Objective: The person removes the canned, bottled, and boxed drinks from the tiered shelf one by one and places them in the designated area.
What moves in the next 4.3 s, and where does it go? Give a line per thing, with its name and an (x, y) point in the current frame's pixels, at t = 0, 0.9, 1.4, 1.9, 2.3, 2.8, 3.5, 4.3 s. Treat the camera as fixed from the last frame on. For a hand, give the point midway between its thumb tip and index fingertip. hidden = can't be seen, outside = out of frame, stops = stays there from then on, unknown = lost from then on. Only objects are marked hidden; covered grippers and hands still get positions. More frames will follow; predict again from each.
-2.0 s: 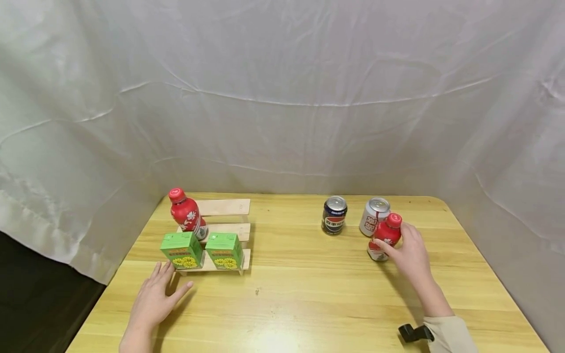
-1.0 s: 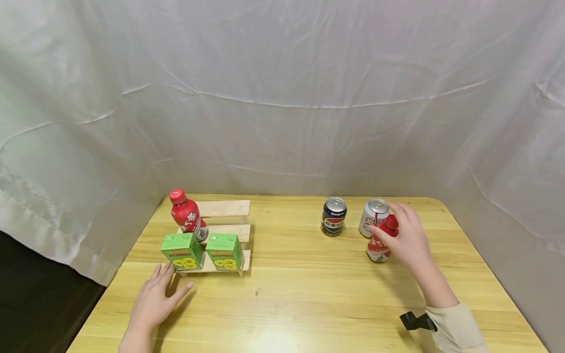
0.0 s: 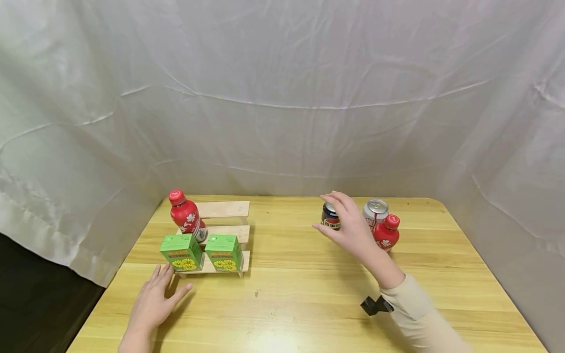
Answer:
right hand: (320, 212) (265, 215) (239, 220) (214, 224) (200, 215) (190, 210) (182, 210) (184, 211)

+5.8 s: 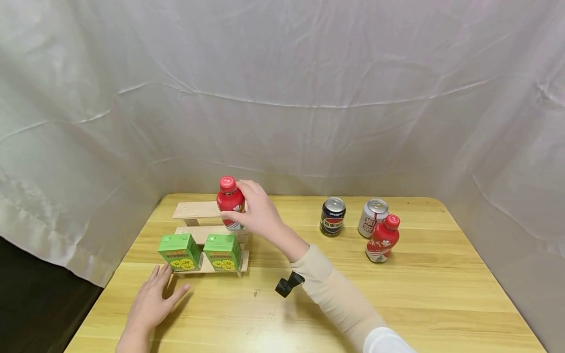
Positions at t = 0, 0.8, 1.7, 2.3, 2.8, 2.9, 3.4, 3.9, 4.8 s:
red drink bottle: (231, 203) (264, 208) (300, 224) (317, 228) (327, 233) (329, 234) (334, 237) stops
right hand: (228, 200) (261, 205) (297, 220) (315, 225) (326, 230) (328, 231) (333, 233) stops

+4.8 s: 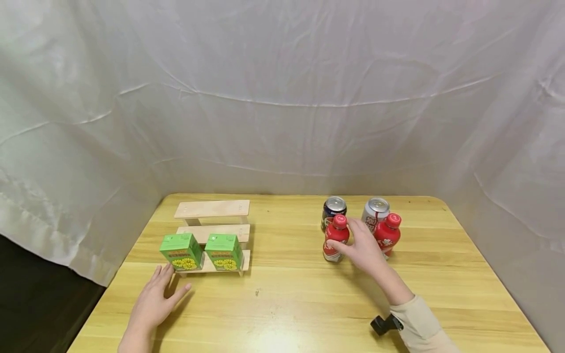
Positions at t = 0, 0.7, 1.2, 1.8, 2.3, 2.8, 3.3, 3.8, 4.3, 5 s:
green drink carton: (224, 252) (224, 252) (224, 252) (224, 252) (224, 252) (222, 252) (221, 252) (220, 254) (231, 254) (262, 252)
right hand: (337, 230) (321, 216) (295, 217) (255, 233) (234, 241) (220, 245) (217, 245) (216, 249) (226, 249) (256, 246)

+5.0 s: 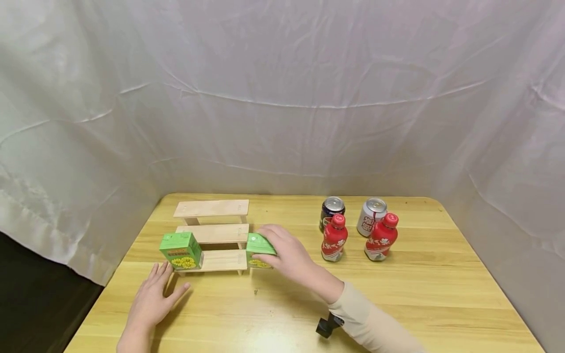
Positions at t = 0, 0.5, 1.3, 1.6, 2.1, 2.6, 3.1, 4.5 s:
green drink carton: (261, 251) (286, 255) (333, 263) (351, 265) (375, 268) (388, 271) (394, 273) (395, 272)
right hand: (255, 244) (280, 249) (331, 258) (350, 260) (375, 263) (389, 266) (395, 268) (374, 259)

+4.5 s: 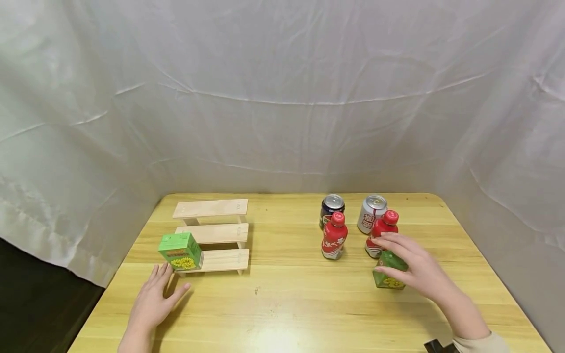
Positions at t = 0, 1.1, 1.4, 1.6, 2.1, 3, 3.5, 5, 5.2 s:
right hand: (374, 257) (299, 270) (283, 270) (271, 269) (242, 268) (200, 258) (186, 245) (176, 248) (181, 248)

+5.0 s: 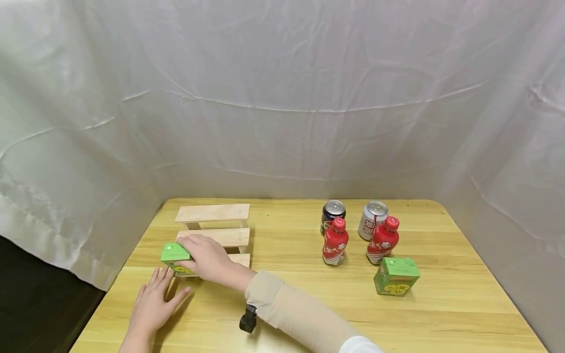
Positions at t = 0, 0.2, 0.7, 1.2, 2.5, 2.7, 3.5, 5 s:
green drink carton: (178, 258) (183, 258) (201, 255) (222, 252) (286, 266) (294, 266) (323, 275) (336, 275)
right hand: (177, 251) (182, 251) (200, 249) (221, 247) (283, 261) (292, 263) (320, 270) (335, 266)

